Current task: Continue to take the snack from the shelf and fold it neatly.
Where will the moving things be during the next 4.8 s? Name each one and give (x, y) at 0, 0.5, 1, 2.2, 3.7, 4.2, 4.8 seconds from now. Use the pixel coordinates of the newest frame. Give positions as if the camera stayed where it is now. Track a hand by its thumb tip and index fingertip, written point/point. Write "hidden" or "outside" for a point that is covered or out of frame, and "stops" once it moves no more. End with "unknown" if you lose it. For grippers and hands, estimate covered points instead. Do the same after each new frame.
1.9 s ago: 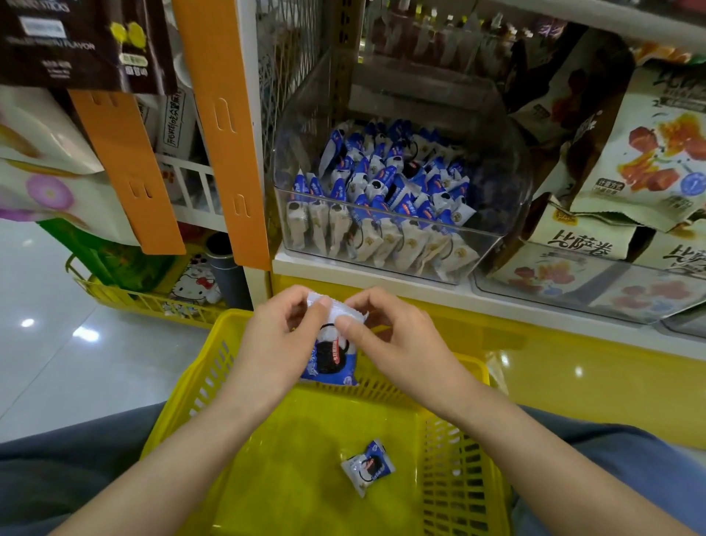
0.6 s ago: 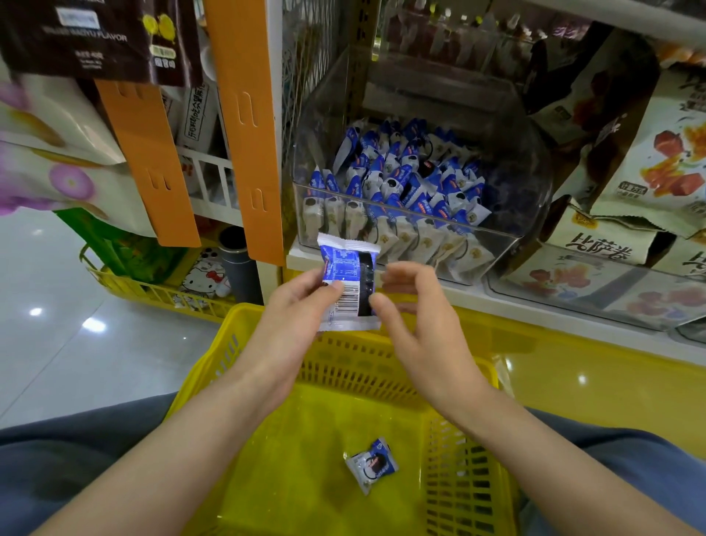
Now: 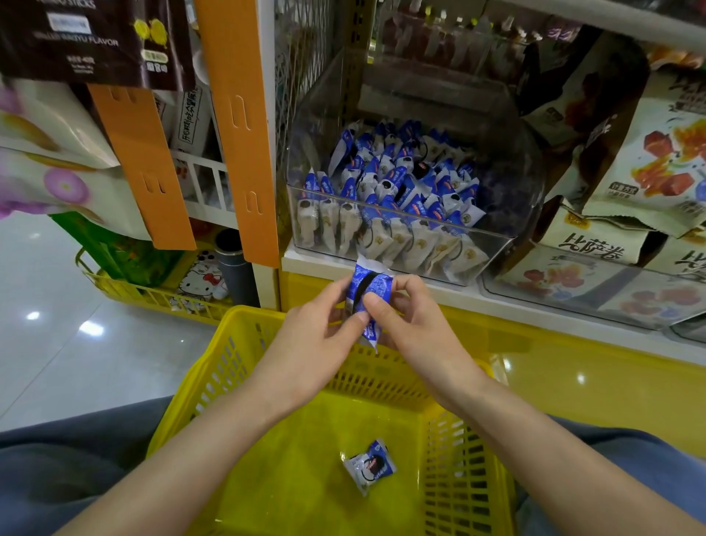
blue and white Oreo packet: (370, 298) (358, 317) (366, 313) (301, 242) (300, 219) (332, 253) (354, 127)
blue and white Oreo packet: hidden hidden hidden hidden (353, 225) (298, 269) (284, 240)
left hand: (366, 308)/(370, 268) (345, 292)/(354, 294) (350, 305)/(364, 297) (301, 229)/(311, 229) (290, 219)/(307, 221) (326, 247)/(341, 246) (265, 215)/(264, 208)
right hand: (364, 295)/(369, 289) (346, 313)/(352, 284) (357, 302)/(368, 278) (359, 132)/(352, 127) (348, 234)/(358, 196) (331, 241)/(316, 222) (356, 116)/(363, 116)

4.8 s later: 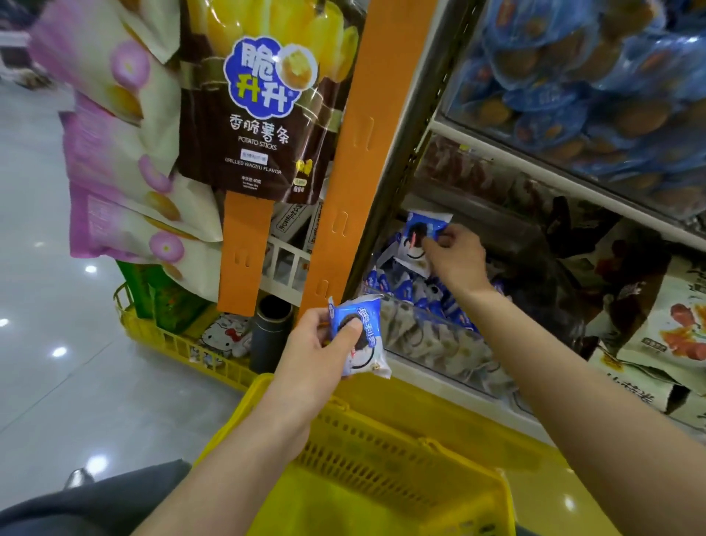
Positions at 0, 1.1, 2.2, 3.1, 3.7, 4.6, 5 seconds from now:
blue and white Oreo packet: (360, 336) (377, 361) (409, 441) (403, 388) (399, 431) (397, 370) (418, 383)
left hand: (350, 312)/(344, 303) (373, 338)/(374, 321) (413, 385)/(413, 413) (387, 356)/(395, 362) (404, 383)/(409, 397) (387, 363)/(393, 349) (415, 397)/(410, 371)
right hand: (423, 234)/(428, 234) (401, 319)/(398, 301) (418, 402)/(416, 401) (402, 418)/(396, 400) (409, 400)/(406, 398) (422, 386)/(423, 374) (424, 385)/(414, 379)

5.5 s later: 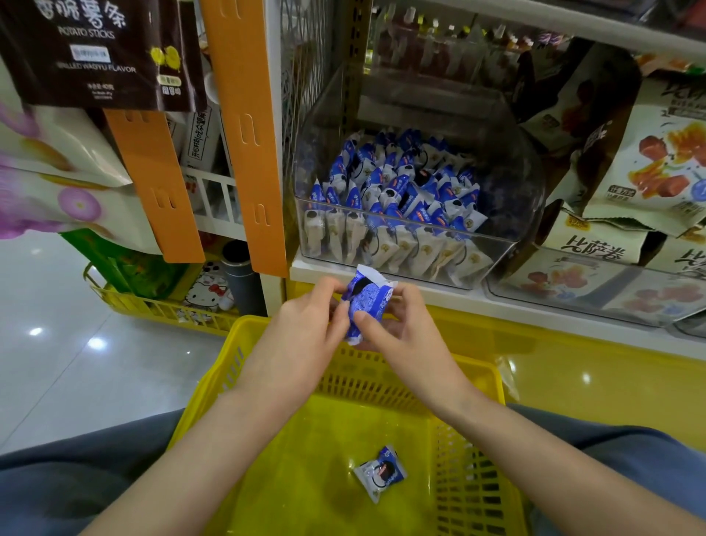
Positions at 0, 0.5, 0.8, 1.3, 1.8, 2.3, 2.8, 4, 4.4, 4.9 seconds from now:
blue and white Oreo packet: (366, 303) (357, 317) (362, 309) (348, 290) (365, 317) (360, 289) (323, 252) (314, 220) (354, 255) (349, 255)
blue and white Oreo packet: hidden hidden hidden hidden hidden hidden hidden (385, 128) (404, 269) (351, 314)
left hand: (350, 300)/(354, 283) (346, 298)/(341, 290) (347, 295)/(350, 281) (332, 268)/(357, 275) (363, 317)/(369, 286) (358, 293)/(358, 263) (326, 246)/(329, 230) (305, 220)/(317, 215) (338, 253)/(352, 238) (341, 253)/(363, 247)
right hand: (351, 313)/(366, 290) (342, 329)/(358, 304) (351, 314)/(362, 290) (359, 299)/(356, 270) (384, 271)/(386, 282) (377, 277)/(379, 261) (367, 265)/(352, 229) (398, 100)/(405, 101) (390, 233)/(397, 237) (366, 246)/(357, 220)

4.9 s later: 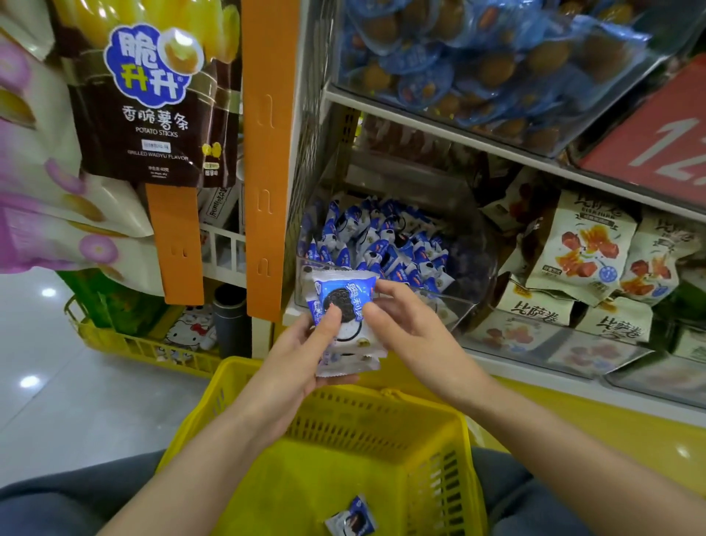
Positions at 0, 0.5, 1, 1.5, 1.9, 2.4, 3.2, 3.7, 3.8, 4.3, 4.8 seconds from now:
blue and white Oreo packet: (345, 311) (340, 273) (353, 226) hidden hidden hidden hidden hidden hidden hidden hidden
blue and white Oreo packet: (344, 360) (292, 283) (281, 267) (278, 262) (278, 269) (342, 331) (361, 316) (343, 359) (344, 366) (346, 372) (339, 329)
left hand: (341, 310)/(355, 304) (289, 272)/(297, 262) (271, 257)/(279, 243) (266, 249)/(270, 235) (269, 255)/(276, 245) (339, 311)/(346, 300) (350, 337)/(341, 326) (335, 323)/(341, 335) (340, 327)/(346, 340) (350, 330)/(352, 341) (323, 310)/(349, 329)
right hand: (360, 305)/(353, 283) (344, 270)/(353, 259) (353, 227)/(363, 222) (338, 228)/(346, 237) (359, 200)/(351, 199) (346, 297)/(337, 308) (389, 312)/(386, 317) (346, 347)/(352, 325) (351, 340)/(349, 336) (351, 344)/(349, 345) (354, 346)/(352, 340)

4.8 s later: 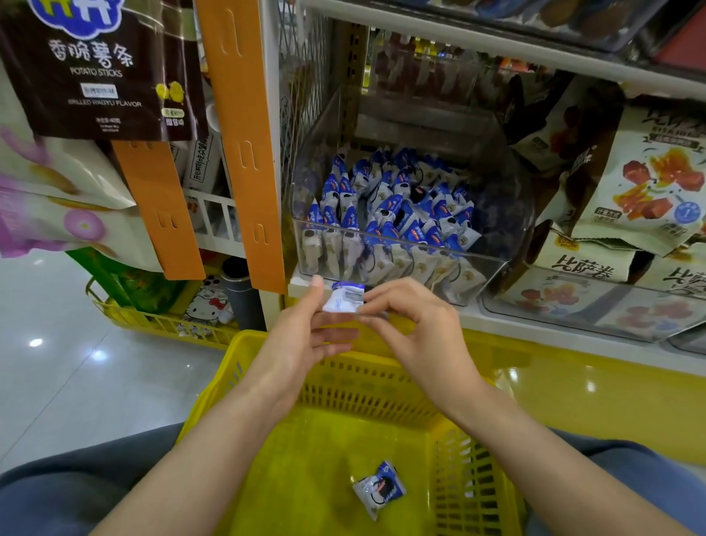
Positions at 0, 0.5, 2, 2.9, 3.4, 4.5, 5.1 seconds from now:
blue and white Oreo packet: (344, 298) (357, 299) (349, 320) (347, 317) (355, 327) (349, 291) (324, 257)
left hand: (324, 277)/(356, 298) (343, 297)/(352, 280) (332, 295)/(337, 307) (330, 295)/(349, 311) (343, 298)/(358, 295) (351, 291)/(345, 271) (336, 261)/(324, 248)
right hand: (362, 317)/(358, 310) (370, 299)/(360, 292) (343, 324)/(351, 300) (348, 321)/(350, 287) (356, 306)/(360, 296) (369, 310)/(360, 280) (380, 228)/(373, 209)

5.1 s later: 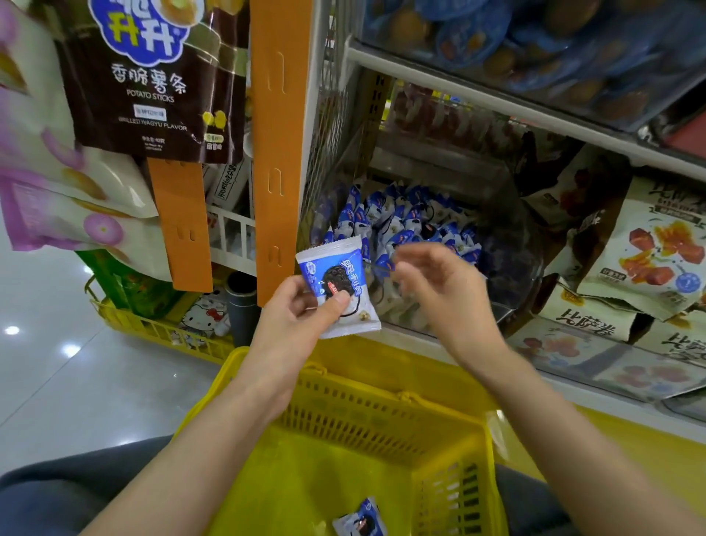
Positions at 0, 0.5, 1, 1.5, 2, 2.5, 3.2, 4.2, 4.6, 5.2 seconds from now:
blue and white Oreo packet: (339, 287) (329, 266) (335, 266) (359, 278) (368, 301) (379, 312) (392, 227) hidden hidden hidden
blue and white Oreo packet: hidden hidden (405, 230) (406, 292) (385, 359) (359, 364) (339, 287) (351, 310) (375, 357) (370, 386)
left hand: (350, 293)/(338, 278) (339, 271)/(328, 257) (340, 265)/(333, 253) (352, 285)/(360, 268) (365, 306)/(369, 291) (373, 311)/(371, 292) (332, 272)/(330, 253) (347, 294)/(343, 280) (377, 340)/(378, 321) (369, 339)/(373, 356)
right hand: (395, 265)/(391, 247) (395, 238)/(412, 231) (420, 205)/(416, 207) (410, 258)/(403, 257) (402, 287)/(396, 290) (384, 310)/(380, 300) (393, 228)/(406, 234) (385, 226)/(375, 233) (387, 328)/(380, 326) (373, 353)/(373, 349)

